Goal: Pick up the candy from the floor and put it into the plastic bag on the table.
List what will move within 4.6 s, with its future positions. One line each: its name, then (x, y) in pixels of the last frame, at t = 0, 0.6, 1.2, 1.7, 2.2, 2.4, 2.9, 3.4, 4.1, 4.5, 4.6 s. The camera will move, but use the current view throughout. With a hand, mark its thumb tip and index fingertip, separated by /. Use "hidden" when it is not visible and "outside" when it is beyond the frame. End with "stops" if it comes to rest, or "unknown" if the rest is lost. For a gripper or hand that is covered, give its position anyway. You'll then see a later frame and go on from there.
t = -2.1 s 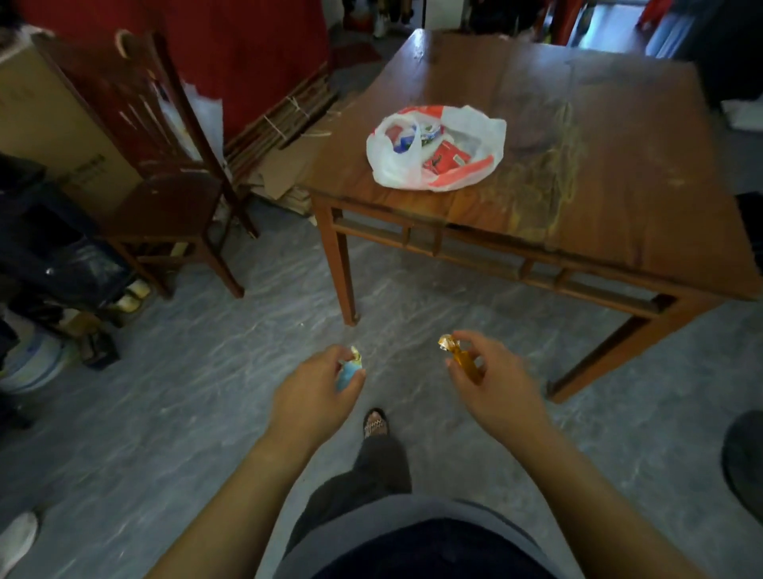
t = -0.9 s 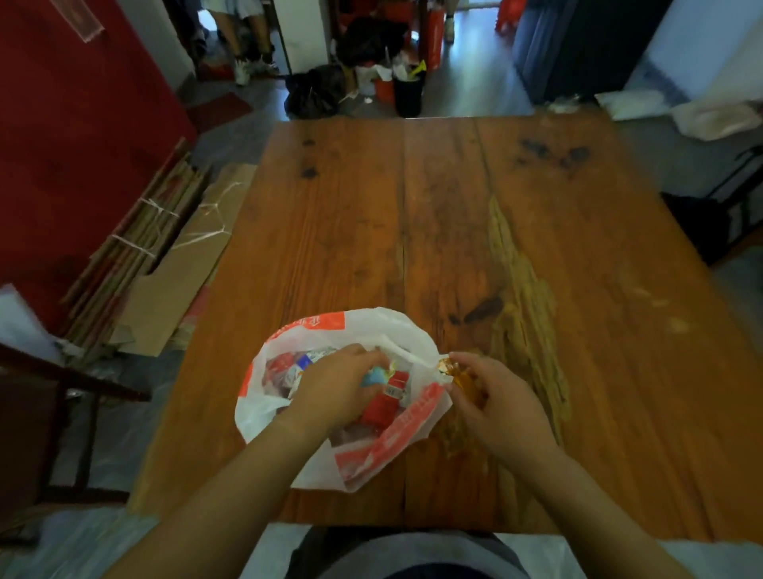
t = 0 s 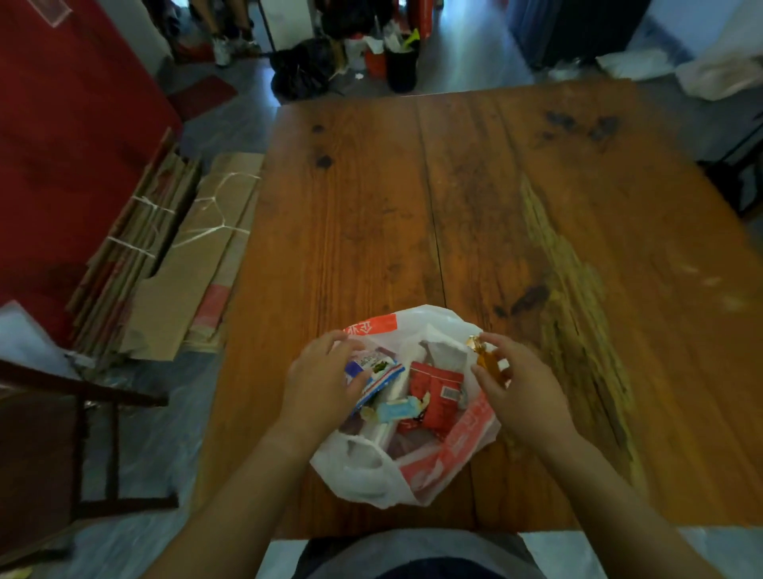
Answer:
orange-gold wrapped candy: (489, 359) (403, 389) (421, 397) (421, 397) hidden hidden hidden hidden hidden hidden hidden
white and red plastic bag: (405, 406) (389, 400) (374, 414) outside hidden hidden hidden hidden hidden hidden hidden
left hand: (366, 370)/(364, 341) (350, 392)/(357, 356) (389, 413)/(394, 375) outside unknown
right hand: (472, 367)/(478, 335) (390, 393)/(393, 362) (429, 447)/(457, 423) outside unknown

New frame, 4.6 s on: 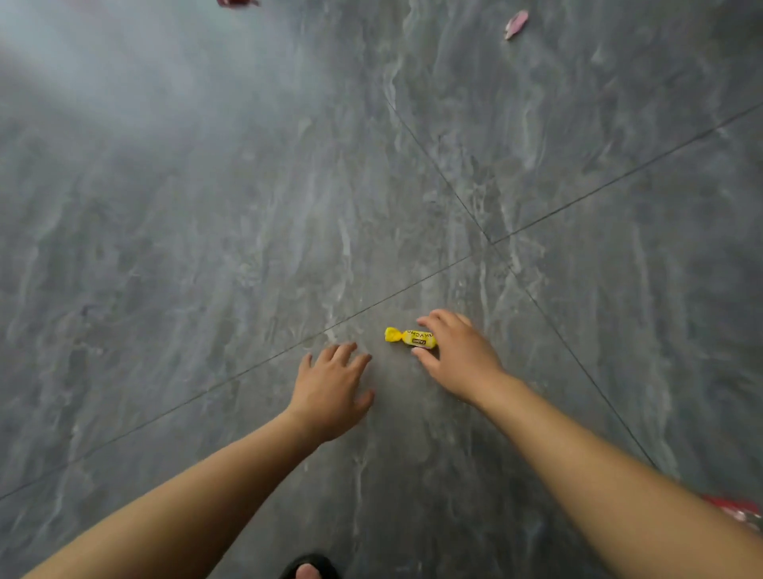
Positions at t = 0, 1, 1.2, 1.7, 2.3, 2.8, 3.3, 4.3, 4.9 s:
yellow wrapped candy: (415, 338) (510, 370) (527, 399) (437, 393) (387, 385) (284, 275) hidden hidden hidden
red and white candy packet: (739, 513) (739, 513) (715, 512) (544, 432) (482, 415) (507, 306) hidden hidden hidden
left hand: (375, 387)/(369, 350) (530, 386)/(517, 368) (547, 415)/(543, 395) (449, 404)/(444, 386) (401, 396)/(384, 381) (288, 255)/(252, 230) unknown
right hand: (412, 347)/(417, 321) (639, 471)/(659, 445) (692, 526)/(720, 506) (537, 450)/(561, 418) (474, 432)/(475, 404) (489, 315)/(486, 240) unknown

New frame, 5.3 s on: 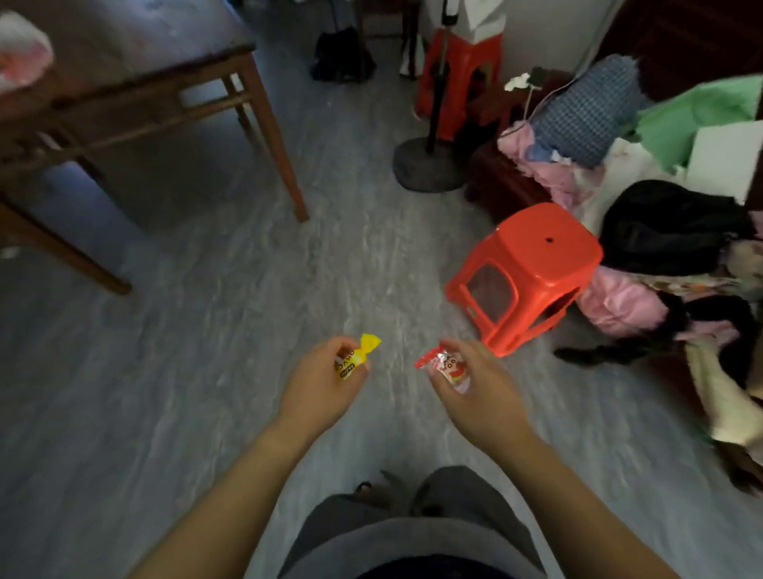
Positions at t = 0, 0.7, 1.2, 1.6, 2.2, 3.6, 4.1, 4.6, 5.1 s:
yellow wrapped candy: (355, 358) (243, 160) (110, 88) (43, 62) outside outside outside outside hidden
red and white candy packet: (448, 367) (304, 135) (161, 70) (87, 42) (19, 32) (13, 50) (24, 53) (24, 53) hidden
white and red plastic bag: (21, 50) (21, 50) (21, 50) (21, 50) (21, 50) outside outside outside hidden
left hand: (367, 363)/(364, 357) (248, 149)/(243, 150) (110, 71)/(105, 76) (41, 46)/(37, 49) outside outside outside (58, 31)/(99, 44) (182, 128)/(232, 144)
right hand: (431, 373)/(438, 344) (287, 124)/(285, 111) (140, 55)/(137, 43) (66, 25)/(62, 19) outside outside outside/(1, 14) (73, 42)/(114, 48) (174, 156)/(206, 177)

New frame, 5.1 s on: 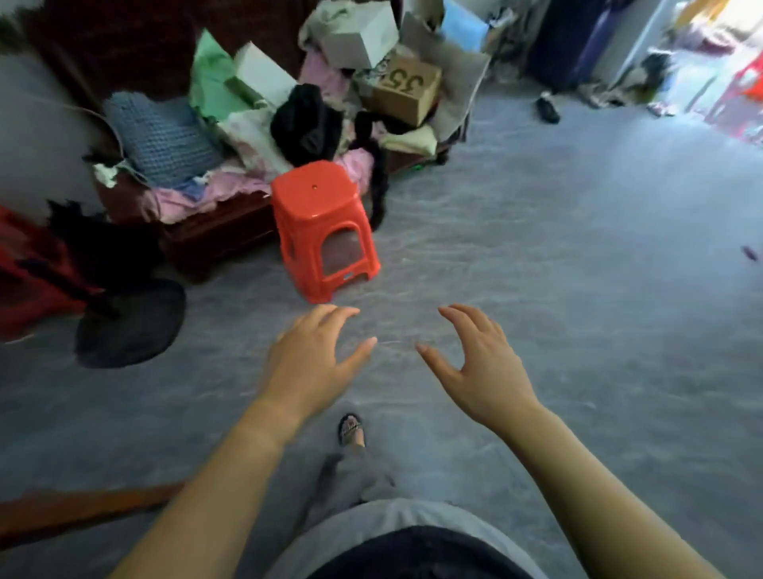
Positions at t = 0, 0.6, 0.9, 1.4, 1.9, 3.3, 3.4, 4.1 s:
left hand: (373, 340)/(356, 314) (570, 172)/(559, 172) (722, 189)/(709, 188) outside outside outside outside outside
right hand: (418, 343)/(438, 304) (607, 198)/(634, 198) (750, 226)/outside outside outside outside outside outside

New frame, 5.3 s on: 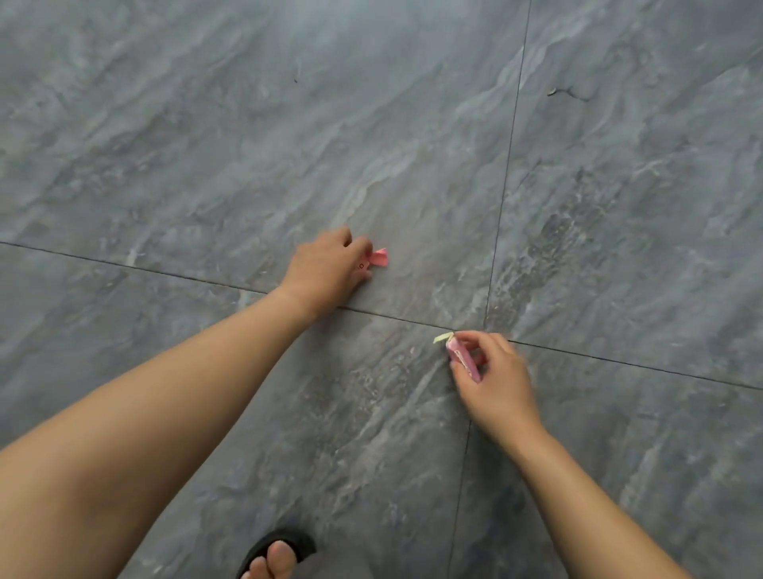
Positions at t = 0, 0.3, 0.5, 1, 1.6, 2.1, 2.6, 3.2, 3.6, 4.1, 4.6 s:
pink wrapped candy: (463, 357) (416, 341) (443, 323) hidden hidden hidden hidden hidden hidden hidden hidden
coral red wrapped candy: (368, 259) (311, 321) (95, 320) hidden hidden hidden hidden hidden hidden hidden hidden
left hand: (368, 266)/(362, 249) (312, 325)/(307, 312) (103, 311)/(108, 297) unknown
right hand: (452, 353)/(450, 342) (405, 338)/(405, 313) (399, 303)/(396, 232) unknown

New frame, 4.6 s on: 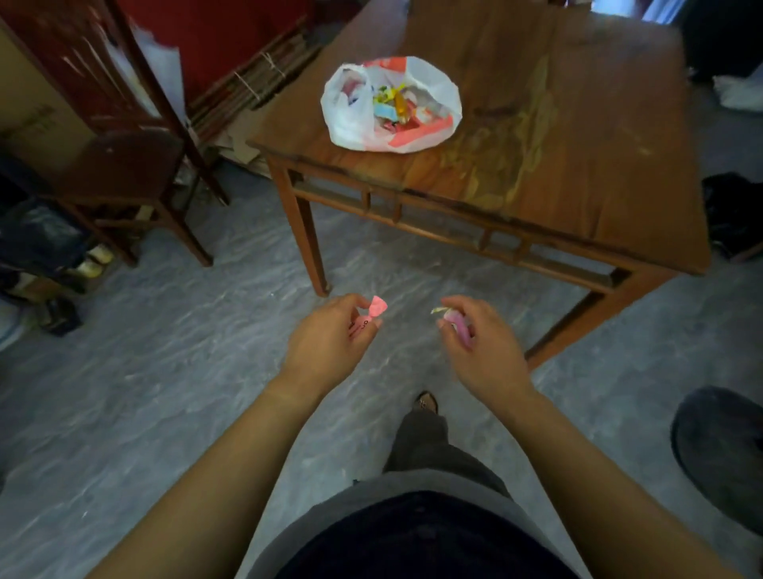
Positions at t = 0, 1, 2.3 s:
pink wrapped candy: (458, 326) (428, 96) (440, 79)
coral red wrapped candy: (366, 316) (392, 66) (386, 69)
left hand: (381, 316)/(370, 306) (399, 74)/(399, 68) (432, 46)/(433, 49)
right hand: (443, 321)/(442, 301) (419, 91)/(423, 86) (433, 75)/(441, 62)

